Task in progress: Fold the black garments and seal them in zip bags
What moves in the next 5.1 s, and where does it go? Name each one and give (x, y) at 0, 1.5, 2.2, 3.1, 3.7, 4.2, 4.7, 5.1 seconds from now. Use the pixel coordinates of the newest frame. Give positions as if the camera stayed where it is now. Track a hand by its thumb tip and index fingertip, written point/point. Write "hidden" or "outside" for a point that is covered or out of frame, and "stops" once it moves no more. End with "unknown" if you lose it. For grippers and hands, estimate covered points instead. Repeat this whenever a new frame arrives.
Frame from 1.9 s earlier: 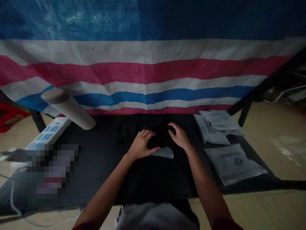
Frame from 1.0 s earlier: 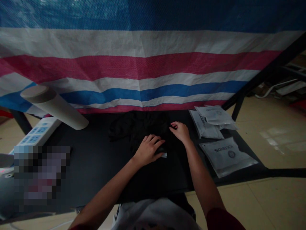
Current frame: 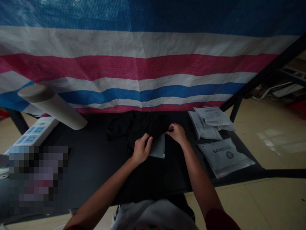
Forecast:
black garment: (142, 129) (141, 137) (154, 140) (150, 139) (152, 139) (152, 133) (152, 132) (152, 131)
left hand: (151, 138)/(149, 144) (117, 133)/(108, 136) (152, 127)/(150, 116) (135, 144)/(137, 137) (132, 157)/(136, 152) (130, 139)/(129, 144) (135, 132)/(132, 130) (132, 135)/(133, 128)
right hand: (166, 131)/(169, 131) (163, 129)/(165, 122) (164, 128)/(166, 122) (166, 129)/(166, 123) (173, 160)/(168, 149) (171, 135)/(171, 140) (166, 130)/(171, 124) (167, 132)/(166, 126)

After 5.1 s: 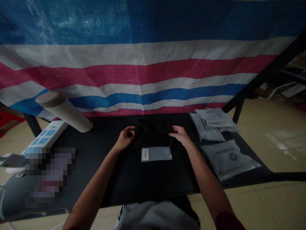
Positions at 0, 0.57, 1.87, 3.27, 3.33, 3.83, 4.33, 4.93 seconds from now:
black garment: (154, 133) (154, 134) (155, 142) (152, 141) (152, 141) (153, 147) (158, 136) (155, 136)
left hand: (135, 137)/(136, 130) (139, 127)/(140, 127) (139, 140)/(137, 142) (151, 138)/(149, 135) (151, 139)/(148, 136) (150, 139)/(150, 139) (156, 140)/(157, 134) (147, 133)/(153, 137)
right hand: (169, 134)/(167, 128) (169, 134)/(167, 130) (176, 144)/(168, 143) (153, 139)/(153, 132) (154, 139)/(153, 134) (158, 131)/(153, 141) (161, 128)/(158, 130) (159, 133)/(160, 128)

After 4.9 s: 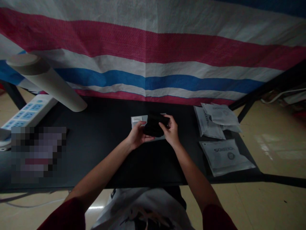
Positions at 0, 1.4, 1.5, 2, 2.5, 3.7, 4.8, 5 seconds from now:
black garment: (155, 125) (162, 121) (158, 125) (157, 123) (156, 122) (149, 113) (143, 113) (144, 113)
frosted zip bag with barcode label: (140, 122) (143, 119) (142, 117) (144, 115) (145, 120) (143, 115) (140, 116) (141, 118)
left hand: (147, 122)/(153, 126) (145, 131)/(146, 131) (145, 128)/(146, 127) (151, 128)/(152, 128) (158, 135)/(159, 136) (154, 137)/(156, 127) (155, 130)/(153, 131) (156, 133)/(154, 132)
right hand: (159, 123)/(161, 118) (169, 119)/(166, 117) (163, 123)/(161, 122) (159, 123)/(158, 122) (156, 124)/(157, 122) (157, 128)/(160, 126) stops

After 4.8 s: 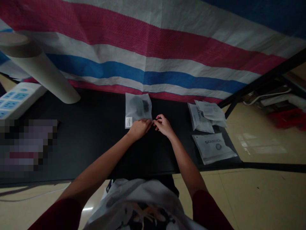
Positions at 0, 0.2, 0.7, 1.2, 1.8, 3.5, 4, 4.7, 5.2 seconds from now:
black garment: (140, 107) (142, 108) (142, 108) (143, 109) (155, 124) hidden hidden hidden hidden
frosted zip bag with barcode label: (138, 110) (139, 111) (139, 111) (140, 113) (152, 128) (216, 137) stops
frosted zip bag with printed logo: (211, 111) (211, 111) (211, 111) (211, 111) (211, 111) (211, 111) (209, 113) (213, 109) (141, 128)
left hand: (152, 124)/(150, 125) (153, 126)/(151, 126) (155, 129)/(152, 126) (155, 129)/(153, 126) (166, 147)/(168, 150) (166, 152)/(167, 147) (166, 152)/(167, 148) (166, 152)/(165, 151) (143, 124)/(145, 128)
right hand: (153, 121)/(156, 120) (153, 122)/(156, 120) (153, 123)/(155, 121) (153, 123)/(155, 121) (162, 115)/(167, 116) (238, 142)/(240, 144) (217, 118)/(210, 118) (227, 103)/(226, 103) (174, 128)/(174, 133)

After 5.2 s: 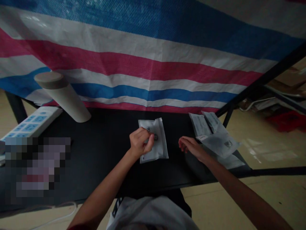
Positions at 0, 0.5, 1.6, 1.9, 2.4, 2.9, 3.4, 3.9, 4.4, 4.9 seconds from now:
frosted zip bag with printed logo: (153, 140) (152, 144) (155, 135) (154, 131) (155, 131) (155, 135) (161, 144) stops
black garment: hidden hidden hidden hidden hidden (174, 127) (154, 127) (156, 128) (158, 125) (155, 128)
left hand: (153, 136)/(154, 139) (150, 119)/(150, 119) (156, 127)/(152, 119) (152, 128)/(150, 119) (153, 131)/(152, 121) (156, 135)/(155, 125) (146, 130)/(139, 116) (141, 122)/(138, 123) (142, 127)/(140, 122) (152, 130)/(149, 125)
right hand: (180, 138)/(180, 144) (156, 122)/(155, 125) (163, 133)/(161, 133) (155, 126)/(153, 126) (152, 135)/(151, 132) (177, 123)/(174, 123) (168, 124)/(165, 123) (172, 125)/(169, 124) (178, 121)/(174, 125) (167, 127)/(165, 130)

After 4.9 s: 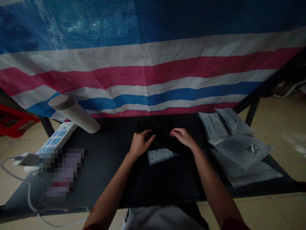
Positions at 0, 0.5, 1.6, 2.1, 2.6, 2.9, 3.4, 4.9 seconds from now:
black garment: (159, 134) (149, 135) (152, 137) (152, 135) (153, 135) (154, 133) (156, 132) (153, 133)
left hand: (154, 137)/(152, 131) (124, 125)/(126, 127) (149, 140)/(149, 139) (148, 135)/(144, 128) (155, 147)/(145, 127) (155, 146)/(145, 127) (150, 137)/(146, 126) (128, 133)/(125, 134)
right hand: (172, 132)/(170, 135) (171, 133)/(169, 135) (172, 132)/(172, 132) (167, 139)/(169, 128) (167, 140)/(171, 128) (166, 139)/(171, 127) (167, 138)/(171, 127) (180, 125)/(179, 124)

